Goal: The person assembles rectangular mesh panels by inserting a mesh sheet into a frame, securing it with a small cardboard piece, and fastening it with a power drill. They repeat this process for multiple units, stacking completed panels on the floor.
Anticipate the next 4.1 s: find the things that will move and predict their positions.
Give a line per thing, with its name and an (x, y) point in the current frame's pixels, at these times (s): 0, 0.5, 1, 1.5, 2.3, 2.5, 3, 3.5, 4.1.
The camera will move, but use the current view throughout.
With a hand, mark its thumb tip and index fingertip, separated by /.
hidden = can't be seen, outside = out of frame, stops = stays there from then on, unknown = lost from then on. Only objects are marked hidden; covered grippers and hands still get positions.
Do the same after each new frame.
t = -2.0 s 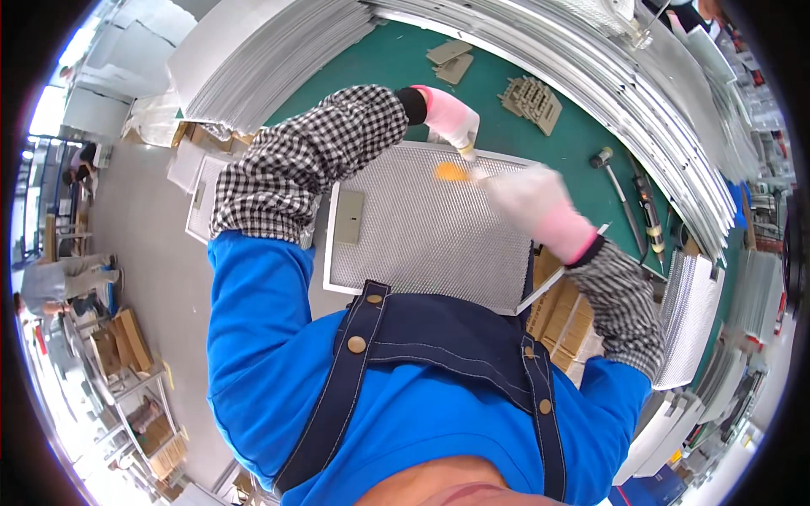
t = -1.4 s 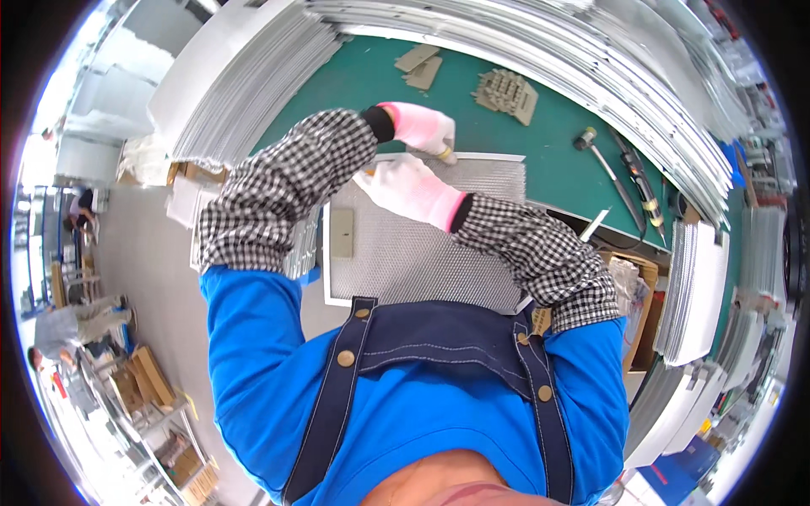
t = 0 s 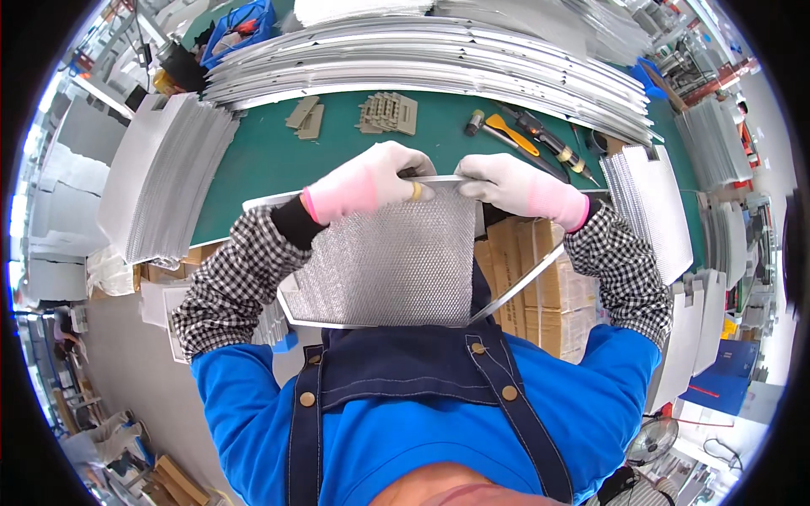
aluminium-framed mesh filter panel: (386, 259) (384, 258) (390, 253) (347, 262) (400, 175) (406, 210) (366, 214) (426, 212) (429, 222)
left hand: (427, 197)/(426, 181) (439, 195)/(434, 180) (465, 201)/(457, 191) (355, 186)/(351, 183) (278, 158)/(292, 162) (305, 170)/(274, 138) (353, 139)/(341, 118) (369, 159)/(368, 140) (414, 164)/(387, 104)
right hand: (462, 192)/(464, 187) (475, 189)/(480, 196) (488, 203)/(493, 205) (478, 277)/(482, 280) (520, 120)/(511, 88) (462, 117)/(455, 109) (373, 120)/(371, 102) (485, 157)/(479, 140) (432, 165)/(426, 153)

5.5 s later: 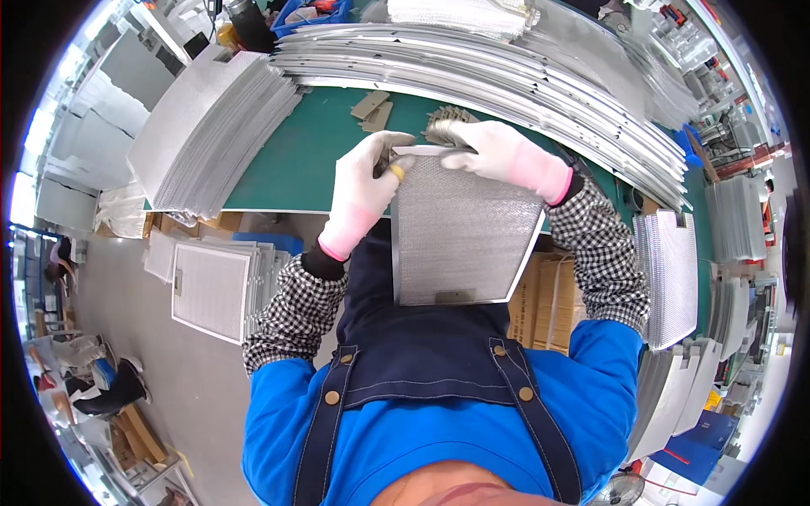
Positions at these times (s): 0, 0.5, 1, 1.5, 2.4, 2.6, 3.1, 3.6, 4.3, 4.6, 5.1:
aluminium-framed mesh filter panel: (462, 228) (462, 235) (457, 220) (360, 123) (354, 110) (337, 109) (338, 115) (335, 114) (337, 119) (331, 111) (320, 113)
small black-handled mallet: hidden hidden hidden (554, 176) (541, 76) (500, 85) (584, 57) (553, 163) (552, 134) (546, 184) (546, 184)
left hand: (410, 161)/(406, 141) (407, 163)/(410, 165) (427, 126)/(429, 125) (467, 117)/(467, 97) (486, 126)/(467, 86) (475, 125)/(452, 88) (473, 123)/(449, 92) (481, 118)/(466, 85) (473, 115)/(459, 94) (479, 103)/(465, 89) (466, 99)/(454, 79)
right hand: (443, 160)/(435, 135) (439, 181)/(436, 155) (453, 166)/(451, 129) (541, 167)/(543, 164) (548, 96)/(541, 66) (506, 102)/(492, 75) (533, 100)/(516, 74) (537, 161)/(538, 139) (532, 132)/(530, 114) (550, 98)/(570, 76) unknown

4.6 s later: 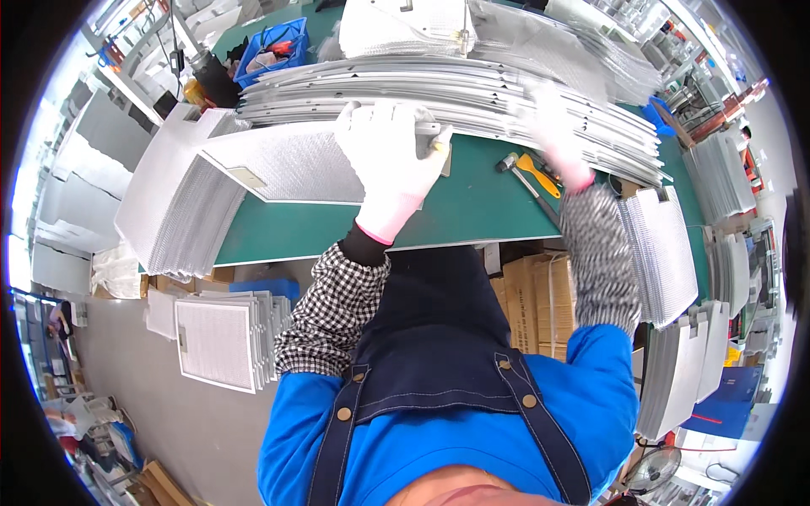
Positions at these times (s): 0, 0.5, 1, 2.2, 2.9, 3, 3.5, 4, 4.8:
aluminium-framed mesh filter panel: (304, 162) (294, 165) (298, 165) (302, 157) (295, 170) (291, 176) (313, 235) (421, 242) (432, 243)
orange power drill with grey screw feeder: hidden (414, 3) (396, 24) (491, 5) (469, 16) (498, 14) (461, 89) (463, 92) (404, 92)
left hand: (441, 129)/(425, 119) (429, 127)/(414, 111) (437, 137)/(427, 119) (442, 142)/(436, 123) (435, 145)/(417, 116) (438, 159)/(415, 116) (195, 263)/(200, 248) (400, 176)/(398, 159) (415, 206)/(416, 178)

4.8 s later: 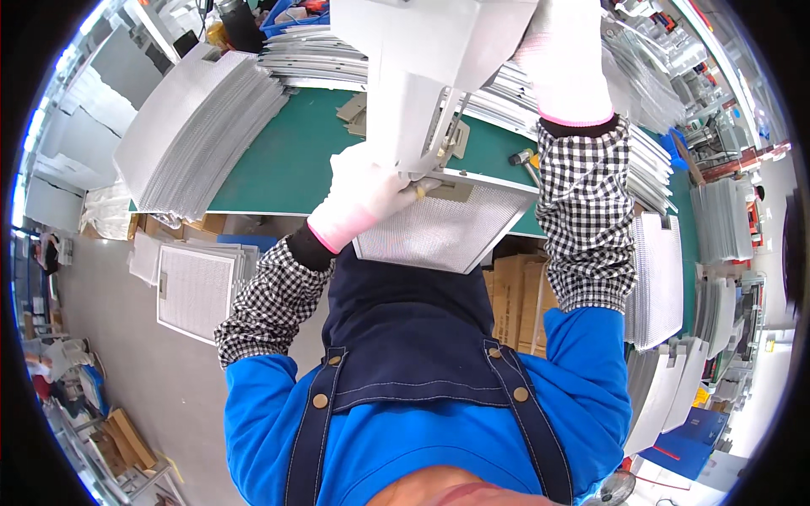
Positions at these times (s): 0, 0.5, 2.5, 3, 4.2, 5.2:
aluminium-framed mesh filter panel: (437, 221) (415, 246) (205, 277) (208, 272) (274, 268) (338, 279)
orange power drill with grey screw feeder: (449, 57) (546, 153) hidden hidden (625, 28) (625, 28)
left hand: (427, 180)/(433, 152) (428, 209)/(435, 192) (184, 317)/(190, 320) (203, 324)/(207, 325) (196, 294)/(201, 298) (259, 259)/(253, 261)
right hand: outside outside (659, 123)/(661, 108) (666, 136)/(674, 128) (391, 178)/(375, 175) (427, 234)/(424, 237)

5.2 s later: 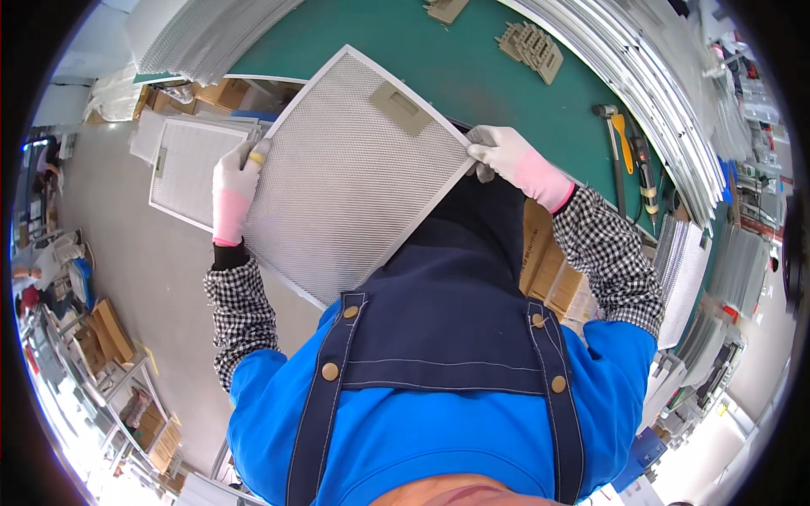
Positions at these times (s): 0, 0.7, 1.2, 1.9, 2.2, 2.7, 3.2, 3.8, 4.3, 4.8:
aluminium-framed mesh filter panel: (354, 177) (376, 189) (397, 204) (452, 161) (455, 175) (377, 133) (108, 281) (195, 212) (199, 220) (199, 220)
thin grey mesh sheet: hidden hidden hidden hidden hidden hidden hidden (699, 84) (753, 142) (723, 168)
notched silver mesh sheet: hidden hidden hidden hidden hidden hidden hidden (138, 54) (138, 54) (165, 26)
left hand: (265, 142)/(258, 145) (296, 131)/(293, 130) (341, 142)/(336, 132) (344, 137)/(351, 94) (336, 144)/(340, 107) (224, 123)/(226, 115) (139, 318)/(139, 322) (195, 259)/(201, 263) (148, 232)/(142, 246) outside
right hand: (470, 149)/(463, 151) (480, 81)/(463, 83) (487, 90)/(484, 86) (583, 109)/(578, 105) (590, 125)/(583, 117) (689, 134)/(687, 129) (688, 119)/(690, 112) (713, 145)/(719, 131) (732, 192)/(740, 181) (723, 237)/(727, 218)

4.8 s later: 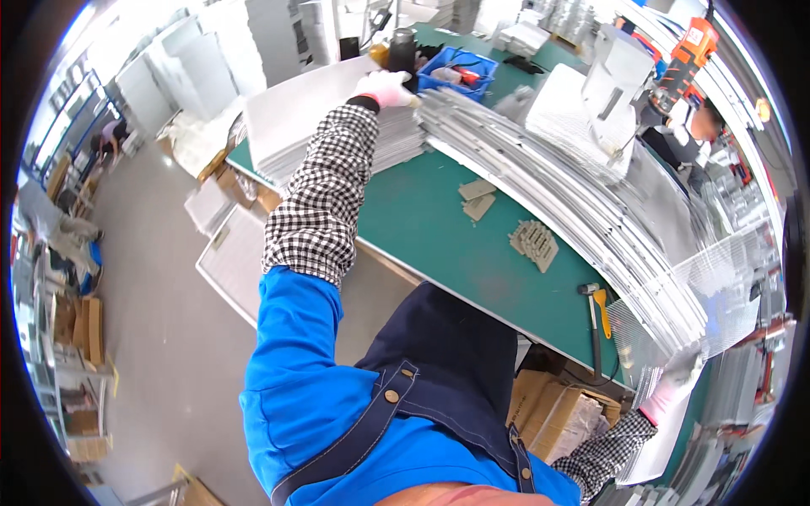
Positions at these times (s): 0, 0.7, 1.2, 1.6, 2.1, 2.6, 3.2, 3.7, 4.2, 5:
thin grey mesh sheet: (696, 304) (578, 339) (518, 330) (519, 328) (510, 303) (510, 306) (511, 307) (503, 306) (504, 309) (514, 307)
notched silver mesh sheet: (310, 108) (446, 60) (522, 296) (517, 303) (507, 300) (507, 303) (508, 304) (501, 302) (501, 307) (512, 303)
notched shiny coarse mesh sheet: (576, 116) (576, 116) (576, 116) (576, 116) (576, 116) (594, 126) (601, 127) (506, 318) (509, 315) (509, 304)
left hand: (418, 102)/(404, 80) outside (504, 191)/(535, 203) (489, 193)/(531, 212) (490, 205)/(512, 213) (490, 207)/(516, 219) (493, 209)/(518, 221) (489, 204)/(512, 217) (483, 199)/(516, 216) (492, 204)/(511, 210)
right hand: (696, 363)/(701, 346) (663, 363)/(673, 345) (570, 333)/(567, 318) (565, 330)/(561, 319) (646, 204)/(654, 194) (625, 135)/(637, 132) (645, 165)/(645, 153) (549, 341)/(551, 325) (548, 339)/(550, 326) (675, 258)/(689, 269)

